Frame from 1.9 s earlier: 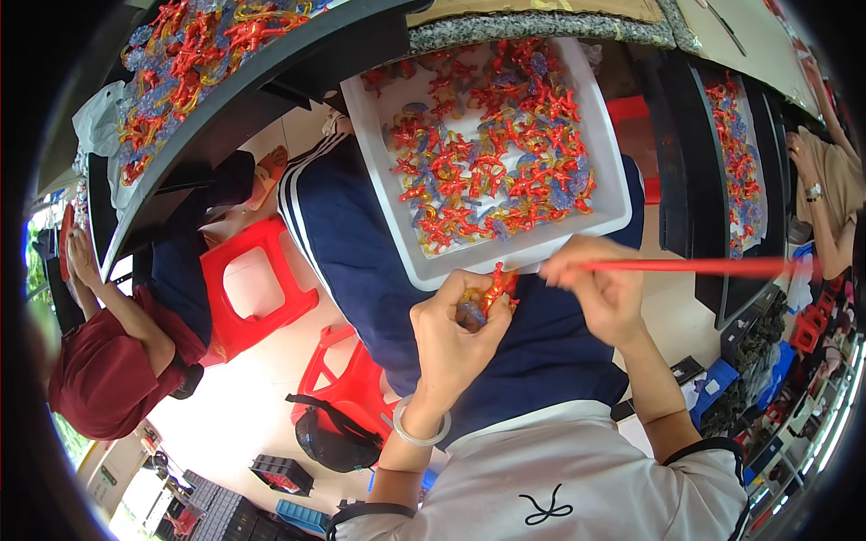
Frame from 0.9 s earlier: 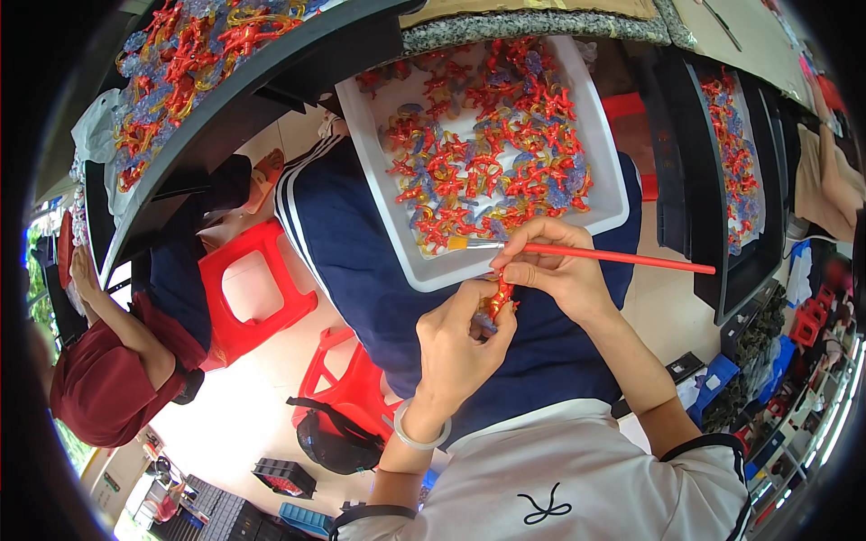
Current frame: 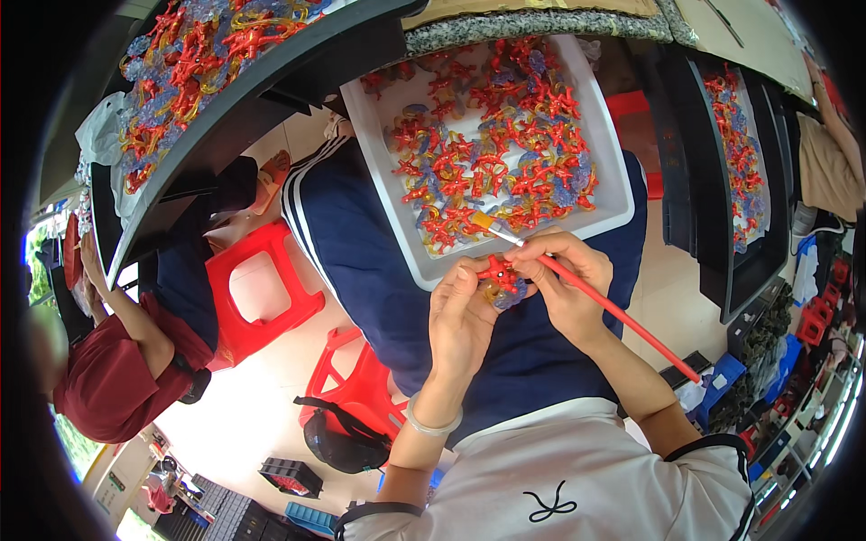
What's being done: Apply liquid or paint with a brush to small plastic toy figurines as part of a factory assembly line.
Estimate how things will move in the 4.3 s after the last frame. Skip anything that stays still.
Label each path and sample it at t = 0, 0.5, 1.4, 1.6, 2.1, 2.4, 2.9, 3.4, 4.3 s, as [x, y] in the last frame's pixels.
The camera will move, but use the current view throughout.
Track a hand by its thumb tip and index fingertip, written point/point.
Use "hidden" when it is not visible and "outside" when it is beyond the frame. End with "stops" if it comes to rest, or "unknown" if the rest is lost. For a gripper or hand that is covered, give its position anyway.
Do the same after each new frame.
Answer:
red-handled paintbrush: [587, 289] [593, 275] [591, 265] [591, 264] [590, 274] [587, 275] [573, 256] [574, 255] [576, 300]
red toy figurine with yellow and blue base: [502, 280] [512, 277] [514, 281] [511, 281] [529, 289] [530, 288] [515, 274] [515, 269] [498, 265]
left hand: [458, 269]/[491, 262] [472, 279]/[497, 261] [469, 276]/[496, 263] [465, 273]/[494, 264] [520, 309]/[515, 273] [533, 313]/[518, 269] [548, 297]/[493, 245] [531, 281]/[490, 246] [495, 273]/[486, 262]
right hand: [518, 259]/[520, 250] [526, 249]/[526, 241] [528, 246]/[529, 235] [527, 244]/[524, 233] [531, 256]/[536, 252] [537, 260]/[545, 262] [532, 247]/[536, 236] [533, 240]/[537, 224] [512, 277]/[530, 263]

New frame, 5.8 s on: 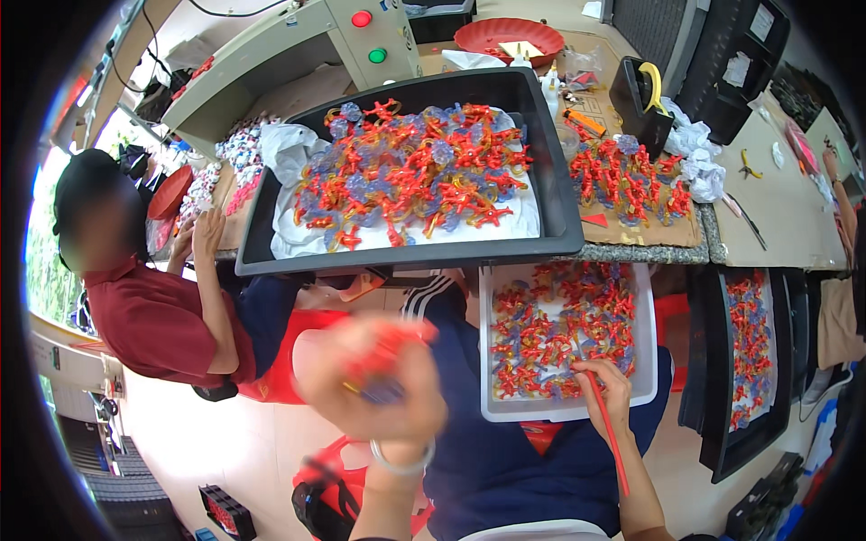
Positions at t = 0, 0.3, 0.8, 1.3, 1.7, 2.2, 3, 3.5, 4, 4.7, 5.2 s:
red-handled paintbrush: [604, 413] [612, 426] [586, 386] [527, 364] [582, 414] [637, 402] [658, 347] [651, 364] [657, 388] [645, 403] [644, 408]
red toy figurine with yellow and blue base: hidden hidden hidden [518, 341] [537, 402] [544, 393] [550, 406] [554, 409] [549, 401] [543, 408] [541, 409]
left hand: [408, 327]/[360, 330] [349, 281]/[285, 269] unknown
right hand: [584, 375]/[582, 367] [595, 378]/[595, 369] [573, 347]/[575, 333] [524, 336]/[535, 330] [549, 399]/[564, 392] [603, 395]/[588, 383] [591, 368]/[584, 378] [590, 374]/[590, 378] [594, 404]/[586, 407] [584, 407]/[579, 407] [586, 407]/[578, 407]

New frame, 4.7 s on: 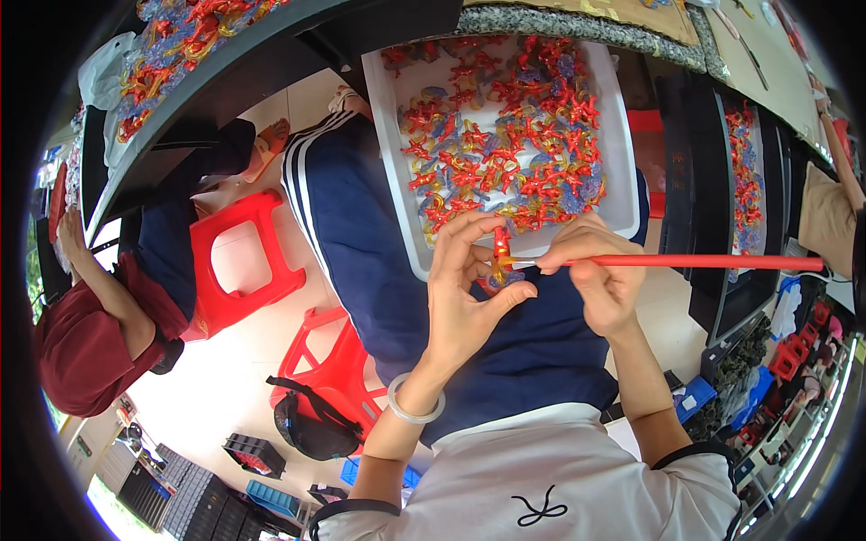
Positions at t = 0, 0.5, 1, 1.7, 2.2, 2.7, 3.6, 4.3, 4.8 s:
red-handled paintbrush: [660, 261] [658, 269] [658, 266] [663, 267] [667, 284] [710, 232] [667, 287] [609, 308] [622, 308]
red toy figurine with yellow and blue base: [499, 261] [496, 261] [496, 265] [495, 268] [495, 276] [314, 320] hidden hidden hidden
red toy figurine with yellow and blue base: hidden hidden hidden hidden hidden hidden [435, 105] [534, 250] [519, 260]
left hand: [538, 286]/[501, 220] [534, 282]/[496, 226] [521, 279]/[501, 231] [530, 291]/[499, 234] [523, 288]/[500, 238] [359, 289]/[227, 295] [461, 135]/[454, 120] [519, 246]/[521, 241] [538, 291]/[512, 221]
right hand: [566, 264]/[554, 260] [569, 265]/[553, 260] [548, 271]/[545, 271] [545, 265]/[543, 265] [545, 273]/[543, 272] [618, 222]/[601, 227] [623, 247]/[610, 239] [564, 270]/[566, 256] [585, 265]/[577, 233]

